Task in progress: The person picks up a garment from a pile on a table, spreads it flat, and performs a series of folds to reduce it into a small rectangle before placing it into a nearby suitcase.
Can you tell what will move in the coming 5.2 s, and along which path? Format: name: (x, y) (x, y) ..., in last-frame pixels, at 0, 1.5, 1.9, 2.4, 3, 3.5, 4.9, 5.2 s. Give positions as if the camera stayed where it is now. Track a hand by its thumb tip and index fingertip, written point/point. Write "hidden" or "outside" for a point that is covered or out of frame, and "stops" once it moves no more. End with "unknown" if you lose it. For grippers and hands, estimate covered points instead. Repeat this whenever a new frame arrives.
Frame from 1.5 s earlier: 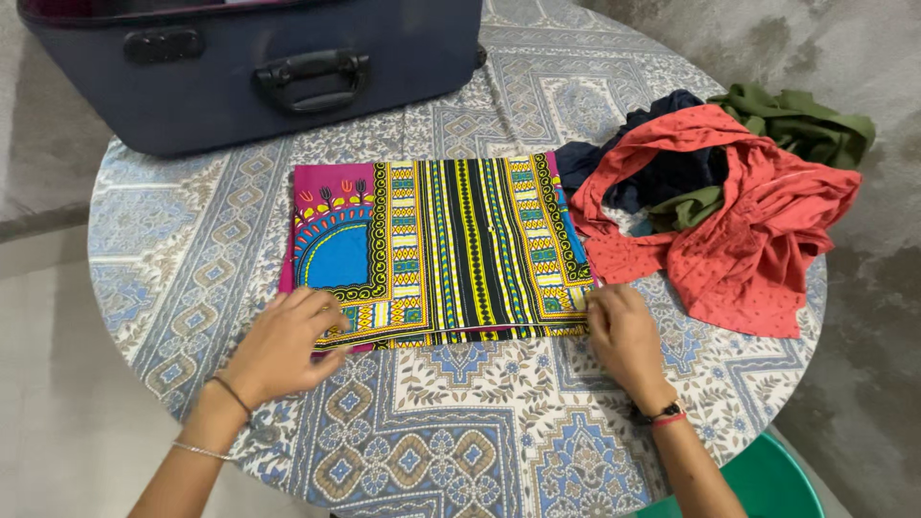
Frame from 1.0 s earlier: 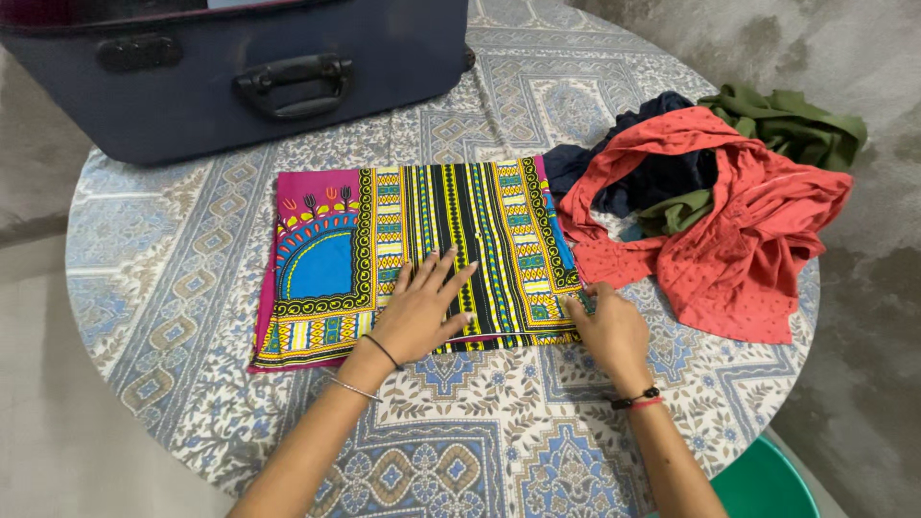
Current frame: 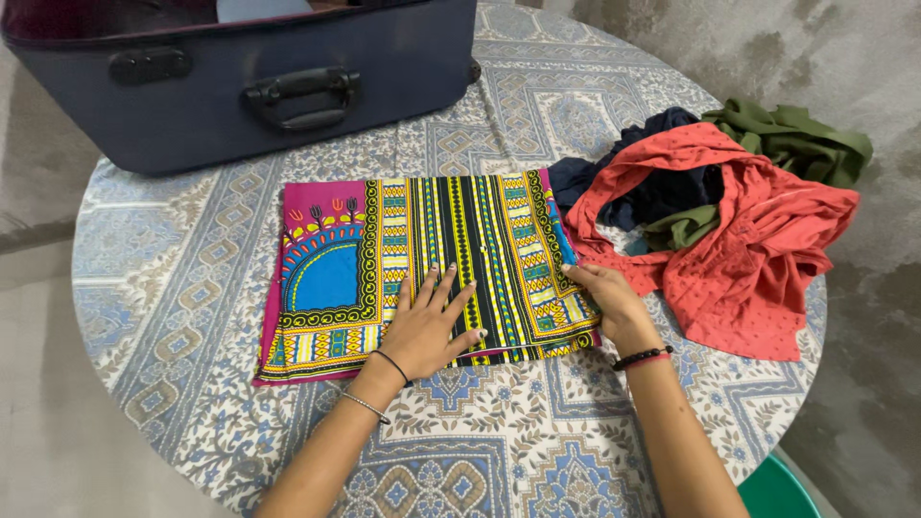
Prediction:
pink and yellow patterned garment: (427, 273) (352, 278) (348, 281) (351, 280) (333, 285) (335, 282) (347, 286) (349, 287)
left hand: (478, 332)/(471, 281) (306, 361)/(300, 313) (272, 374)/(270, 330) (271, 378)/(269, 330) (262, 375)/(247, 364) (254, 323)/(244, 306) (310, 192)/(306, 179) (301, 187)/(296, 170)
right hand: (567, 269)/(560, 274) (308, 287)/(297, 259) (300, 305)/(300, 281) (280, 305)/(293, 281) (292, 349)/(279, 326) (338, 329)/(329, 289) (334, 288)/(331, 251) (335, 289)/(331, 250)

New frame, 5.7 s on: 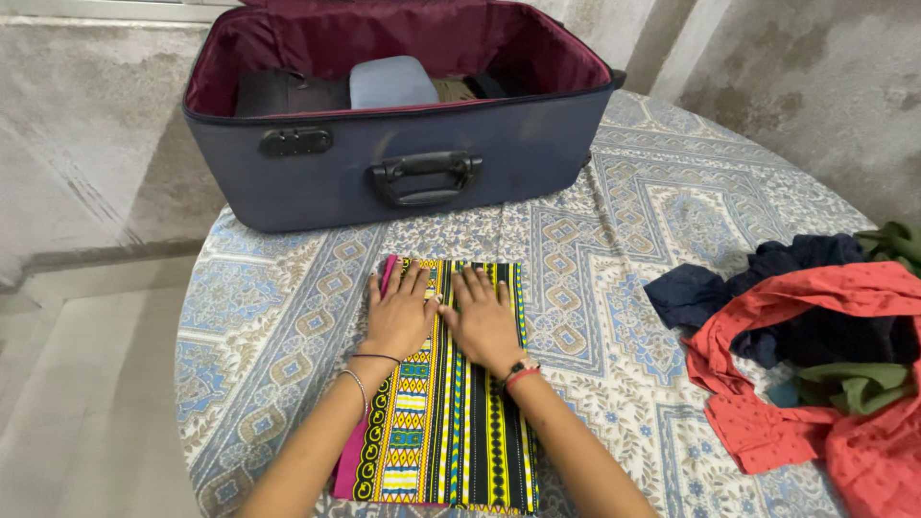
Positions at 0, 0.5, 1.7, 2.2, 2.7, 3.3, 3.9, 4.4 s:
pink and yellow patterned garment: (442, 381) (451, 388) (449, 385) (451, 399) (454, 393) (485, 421) (485, 435) (489, 425)
left hand: (434, 301)/(423, 270) (433, 307)/(412, 268) (373, 456)/(365, 402) (370, 456)/(376, 429) (360, 452)/(373, 432) outside/(453, 502) outside/(424, 511) outside
right hand: (444, 308)/(459, 273) (495, 307)/(525, 276) (501, 515)/(496, 451) outside/(489, 499) outside/(508, 483) (635, 503)/(594, 477) outside outside

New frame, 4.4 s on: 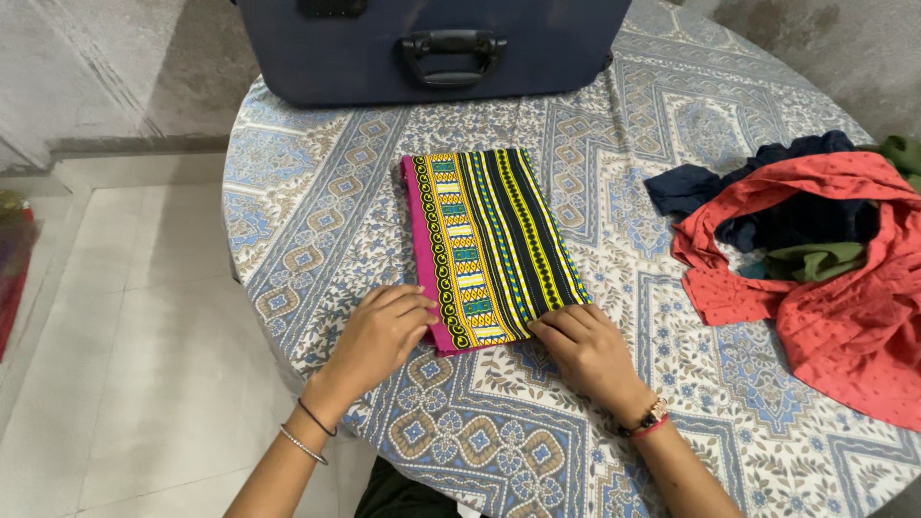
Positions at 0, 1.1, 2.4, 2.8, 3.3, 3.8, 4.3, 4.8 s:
left hand: (427, 327)/(432, 318) (464, 289)/(436, 237) (446, 198)/(431, 168) (434, 194)/(417, 163) (410, 220)/(417, 193) (423, 252)/(451, 237) (409, 257)/(439, 243) (419, 271)/(438, 241)
right hand: (549, 343)/(534, 325) (507, 263)/(526, 222) (456, 185)/(464, 156) (491, 181)/(507, 154) (528, 209)/(531, 181) (534, 238)/(531, 210) (565, 253)/(541, 237) (574, 264)/(534, 250)

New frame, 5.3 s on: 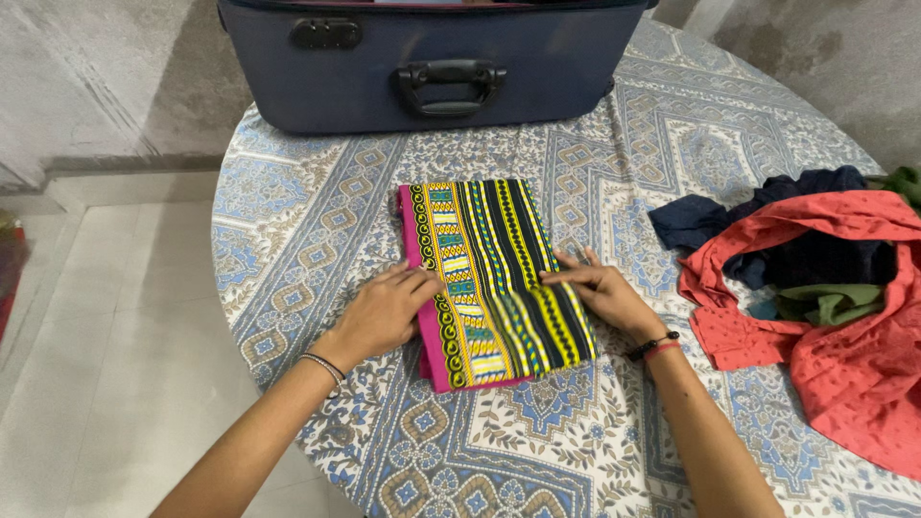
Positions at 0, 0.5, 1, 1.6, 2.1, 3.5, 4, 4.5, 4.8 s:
pink and yellow patterned garment: (489, 283) (479, 239) (480, 237) (473, 233) (469, 228) (469, 229) (473, 223) (469, 232) (467, 232)
left hand: (426, 313)/(440, 285) (421, 242)/(412, 245) (414, 251)/(418, 245) (430, 216)/(407, 211) (412, 219)/(419, 190) (426, 239)/(396, 198) (456, 242)/(441, 202) (452, 234)/(415, 193) (440, 228)/(409, 192)
right hand: (565, 290)/(546, 282) (551, 238)/(540, 230) (556, 243)/(537, 240) (531, 200)/(540, 205) (526, 186)/(534, 185) (515, 179)/(519, 176) (450, 219)/(447, 189) (471, 217)/(494, 182) (472, 215)/(501, 180)

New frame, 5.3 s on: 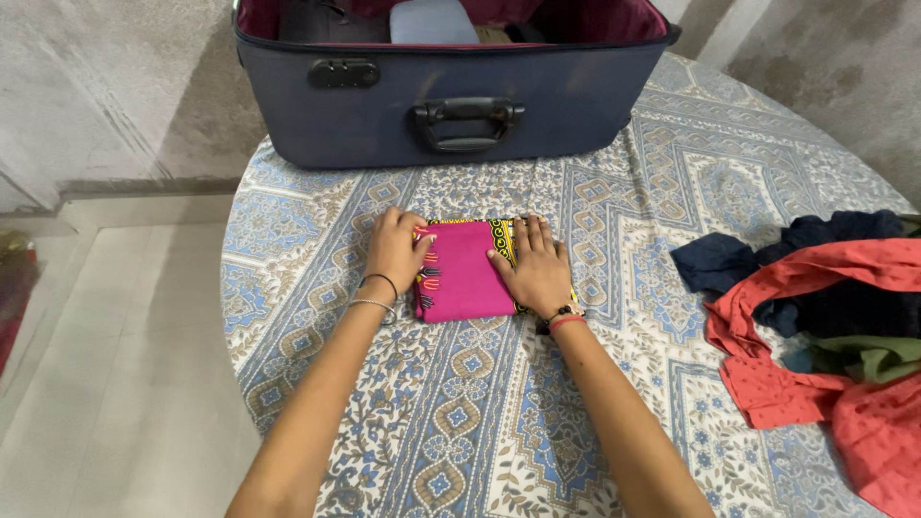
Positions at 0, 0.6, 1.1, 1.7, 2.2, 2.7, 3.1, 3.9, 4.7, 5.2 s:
pink and yellow patterned garment: (486, 269) (491, 269) (488, 270) (489, 270) (489, 271) (489, 271) (491, 270) (484, 263) (468, 256) (463, 257)
left hand: (430, 239)/(423, 226) (420, 228)/(415, 226) (416, 226)/(414, 220) (496, 259)/(490, 234) (480, 266)/(470, 229) (475, 262)/(459, 225) (490, 262)/(484, 227) (487, 261)/(480, 225) (487, 259)/(474, 221) (490, 291)/(477, 249)
right hand: (490, 253)/(522, 217) (492, 254)/(523, 218) (491, 254)/(522, 218) (496, 256)/(522, 216) (499, 251)/(530, 218) (501, 253)/(535, 220) (508, 253)/(537, 221) (533, 246)/(550, 242) (495, 244)/(498, 212) (480, 242)/(478, 211)

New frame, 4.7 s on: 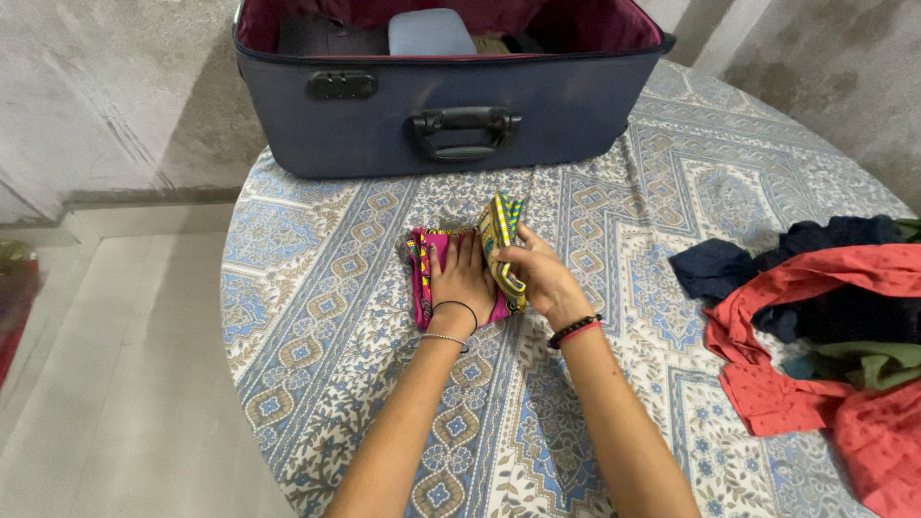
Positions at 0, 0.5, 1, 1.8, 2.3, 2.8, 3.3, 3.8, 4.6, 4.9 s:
pink and yellow patterned garment: (469, 266) (463, 268) (453, 269) (443, 275) (444, 275) (445, 278) (444, 279) (442, 281) (442, 275) (445, 271)
left hand: (488, 269)/(474, 231) (491, 301)/(478, 260) (451, 292)/(456, 259) (422, 309)/(423, 265) (432, 266)/(413, 267) (413, 260)/(403, 257) (468, 272)/(476, 249) (451, 278)/(444, 234) (428, 275)/(403, 276) (441, 277)/(428, 272)
right hand: (495, 255)/(498, 222) (480, 252)/(478, 221) (450, 261)/(462, 215) (421, 284)/(441, 230) (420, 335)/(435, 285) (454, 336)/(433, 318) (440, 343)/(437, 330) (438, 344)/(437, 328) (447, 346)/(439, 325) (445, 350)/(440, 324)

